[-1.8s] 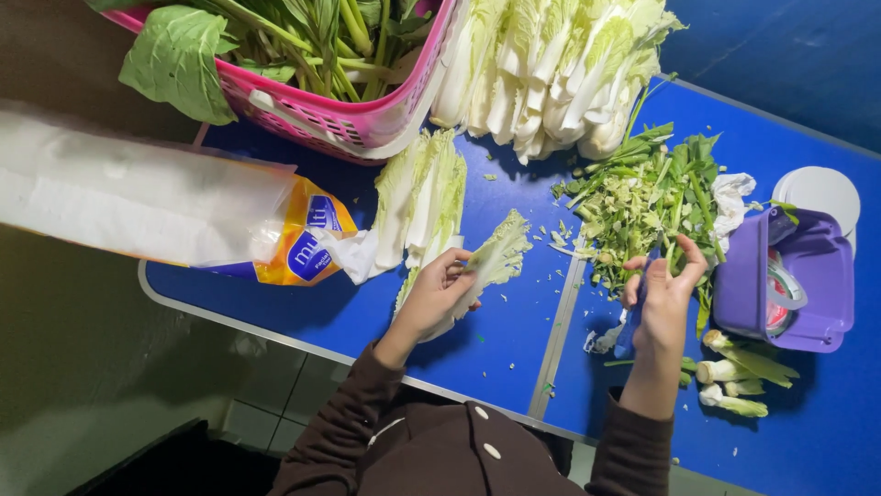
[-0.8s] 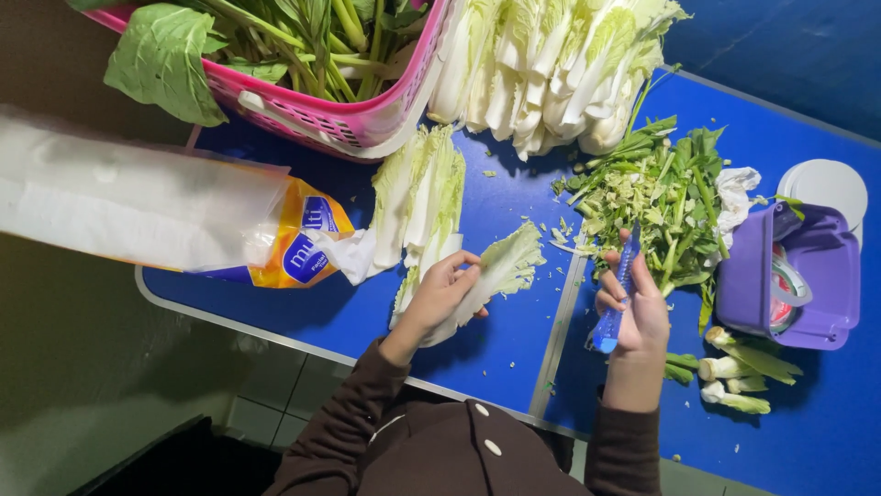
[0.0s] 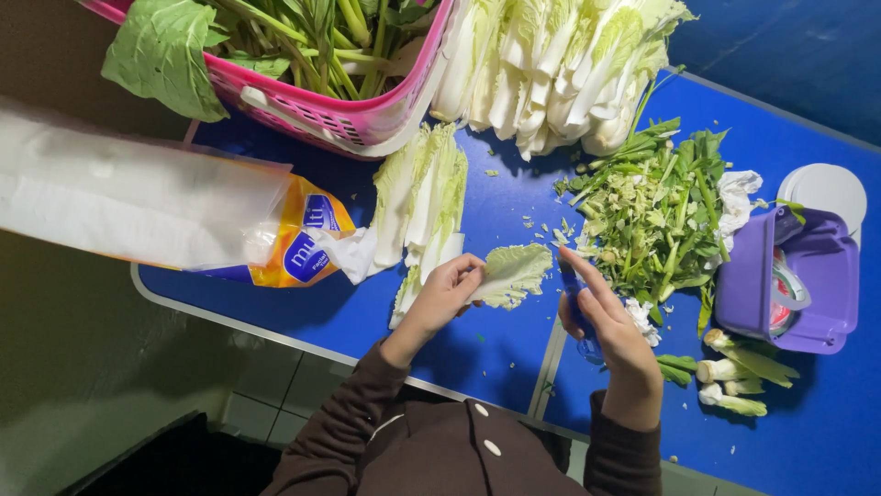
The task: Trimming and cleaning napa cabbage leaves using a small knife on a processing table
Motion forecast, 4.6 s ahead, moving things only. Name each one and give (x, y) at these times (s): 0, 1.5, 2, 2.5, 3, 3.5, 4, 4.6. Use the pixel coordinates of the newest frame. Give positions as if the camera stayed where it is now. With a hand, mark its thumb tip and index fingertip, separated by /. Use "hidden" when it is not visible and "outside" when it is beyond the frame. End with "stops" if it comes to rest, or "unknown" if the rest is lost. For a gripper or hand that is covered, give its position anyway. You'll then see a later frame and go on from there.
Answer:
blue utility knife: (574, 300) (678, 253) (651, 280) (535, 312) (570, 257) (629, 99) (626, 134) (595, 293)
pale green napa cabbage leaf: (501, 277) (496, 278) (487, 259) (492, 251) (532, 195) (614, 62) (623, 53) (623, 53)
left hand: (481, 270)/(489, 277) (476, 268)/(478, 279) (479, 272)/(478, 251) (494, 280)/(480, 232) (486, 270)/(484, 242) (468, 274)/(475, 265) (468, 279)/(475, 269) (448, 257)/(434, 224)
right hand: (585, 288)/(565, 249) (672, 254)/(686, 246) (625, 266)/(622, 265) (502, 317)/(501, 289) (553, 258)/(545, 245) (613, 105)/(613, 95) (606, 134)/(622, 112) (578, 282)/(568, 288)

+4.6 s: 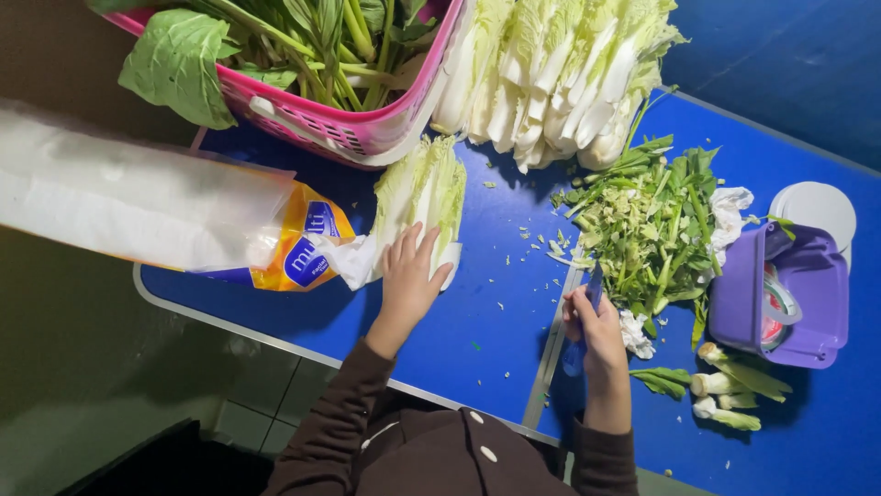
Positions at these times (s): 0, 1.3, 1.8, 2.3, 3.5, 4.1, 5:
blue utility knife: (592, 300) (584, 314) (582, 311) (570, 307) (551, 304) (550, 307) (548, 281)
ragged napa cabbage leaf: (424, 200) (421, 199) (428, 196) (491, 207) (482, 272) (492, 274) (494, 273)
left hand: (449, 262)/(436, 230) (431, 258)/(430, 234) (411, 249)/(423, 233) (467, 283)/(487, 269) (486, 253)/(474, 217) (510, 270)/(500, 268) (508, 268)/(493, 271)
right hand: (575, 289)/(566, 295) (571, 294)/(560, 288) (566, 294)/(557, 286) (557, 292)/(543, 275) (549, 276)/(541, 252) stops

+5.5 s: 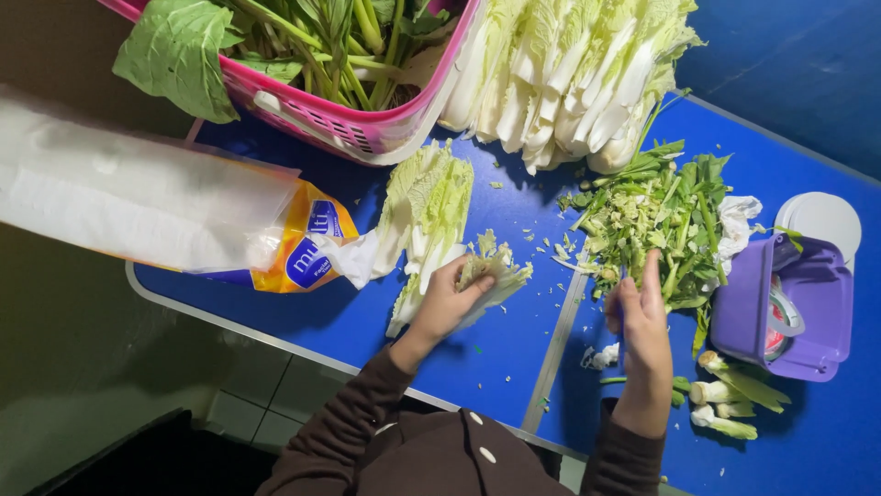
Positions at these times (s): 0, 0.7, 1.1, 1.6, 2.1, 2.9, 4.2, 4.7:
blue utility knife: (622, 317) (555, 316) (603, 308) (558, 321) (548, 323) (558, 295) (553, 317) (603, 313)
ragged napa cabbage leaf: (490, 281) (497, 282) (490, 282) (496, 293) (502, 297) (512, 299) (496, 275) (493, 281)
left hand: (499, 279)/(491, 272) (505, 283)/(498, 278) (496, 280)/(492, 276) (501, 291)/(498, 288) (511, 300)/(505, 301) (509, 299)/(513, 295) (525, 298)/(530, 303) (494, 298)/(494, 276)
right hand: (629, 281)/(653, 249) (566, 297)/(536, 262) (614, 281)/(616, 243) (563, 305)/(534, 271) (553, 304)/(521, 269) (558, 294)/(553, 260) (554, 314)/(540, 277) (620, 283)/(612, 255)

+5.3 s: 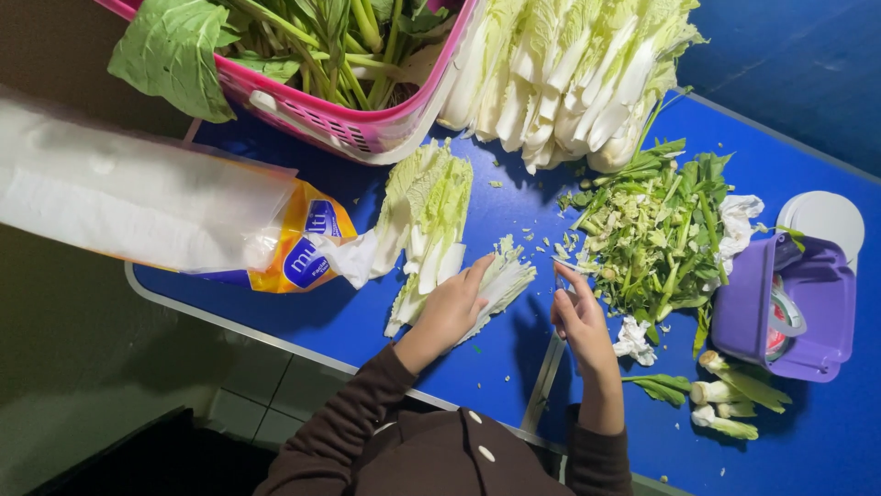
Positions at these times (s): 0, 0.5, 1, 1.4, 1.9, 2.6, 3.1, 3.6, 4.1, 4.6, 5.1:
blue utility knife: (560, 289) (561, 300) (554, 296) (556, 293) (556, 294) (560, 303) (548, 306) (549, 302) (555, 285) (674, 293) (603, 320)
ragged napa cabbage leaf: (494, 287) (498, 281) (498, 283) (498, 284) (500, 286) (498, 275) (507, 283) (510, 284) (519, 285) (509, 298) (513, 294)
left hand: (484, 301)/(493, 257) (485, 292)/(492, 248) (483, 295)/(493, 252) (489, 299)/(493, 251) (495, 300)/(497, 256) (491, 287)/(489, 265) (490, 298)/(499, 277) (490, 299)/(502, 278) (496, 299)/(512, 280) (472, 314)/(497, 294) (477, 307)/(503, 287)
right hand: (559, 290)/(556, 264) (545, 301)/(573, 276) (555, 292)/(554, 279) (552, 296)/(551, 271) (555, 294)/(550, 269) (568, 298)/(552, 265) (551, 300)/(549, 256) (549, 298)/(544, 261) (554, 291)/(557, 258) (675, 284)/(700, 256) (599, 300)/(608, 269)

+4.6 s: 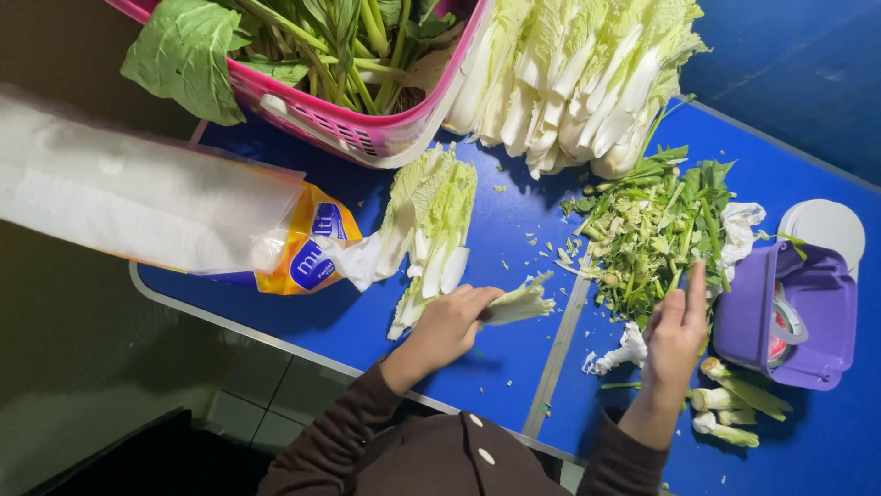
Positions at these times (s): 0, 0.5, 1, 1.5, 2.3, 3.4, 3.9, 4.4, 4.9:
blue utility knife: (679, 300) (608, 326) (577, 334) (571, 318) (652, 298) (587, 302) (575, 302) (583, 313) (582, 321)
ragged napa cabbage leaf: (515, 303) (519, 299) (524, 306) (526, 305) (517, 302) (498, 287) (510, 287) (517, 270) (520, 269)
left hand: (477, 319)/(502, 299) (482, 312)/(509, 292) (495, 316)/(517, 300) (501, 314)/(517, 300) (490, 310)/(505, 296) (504, 284)/(497, 266) (506, 287)/(513, 235) (500, 287)/(509, 231) (494, 290)/(511, 244)
right hand: (680, 291)/(705, 263) (604, 306)/(613, 275) (572, 320)/(558, 280) (570, 315)/(561, 280) (645, 288)/(673, 262) (591, 270)/(572, 262) (572, 276)/(557, 264) (580, 295)/(575, 254) (571, 296)/(568, 253)

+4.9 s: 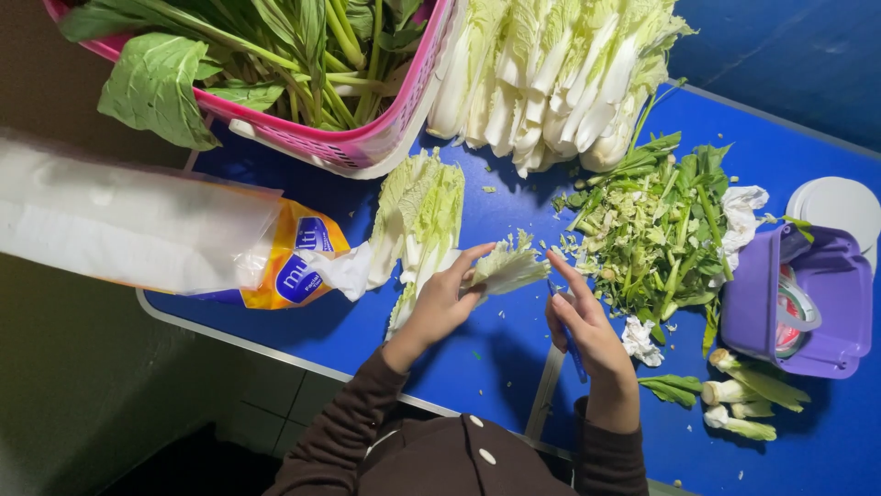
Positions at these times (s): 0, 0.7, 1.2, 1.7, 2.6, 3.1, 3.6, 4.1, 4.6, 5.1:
blue utility knife: (566, 320) (574, 278) (626, 265) (598, 308) (560, 302) (623, 286) (597, 298) (598, 320) (551, 342) (476, 458)
ragged napa cabbage leaf: (502, 270) (515, 271) (493, 272) (501, 290) (510, 317) (490, 296) (545, 121) (603, 54) (588, 48) (588, 48)
left hand: (479, 292)/(492, 246) (495, 294)/(509, 248) (478, 293)/(478, 254) (483, 306)/(488, 269) (493, 319)/(514, 287) (467, 311)/(491, 274) (527, 137)/(520, 82) (592, 76)/(599, 16) (549, 14)/outside (515, 1)/outside
right hand: (553, 295)/(548, 252) (565, 273)/(571, 239) (620, 270)/(616, 255) (599, 287)/(593, 261) (562, 299)/(547, 259) (622, 291)/(630, 278) (593, 304)/(603, 289) (594, 322)/(596, 304) (519, 332)/(538, 305) (454, 470)/(446, 415)

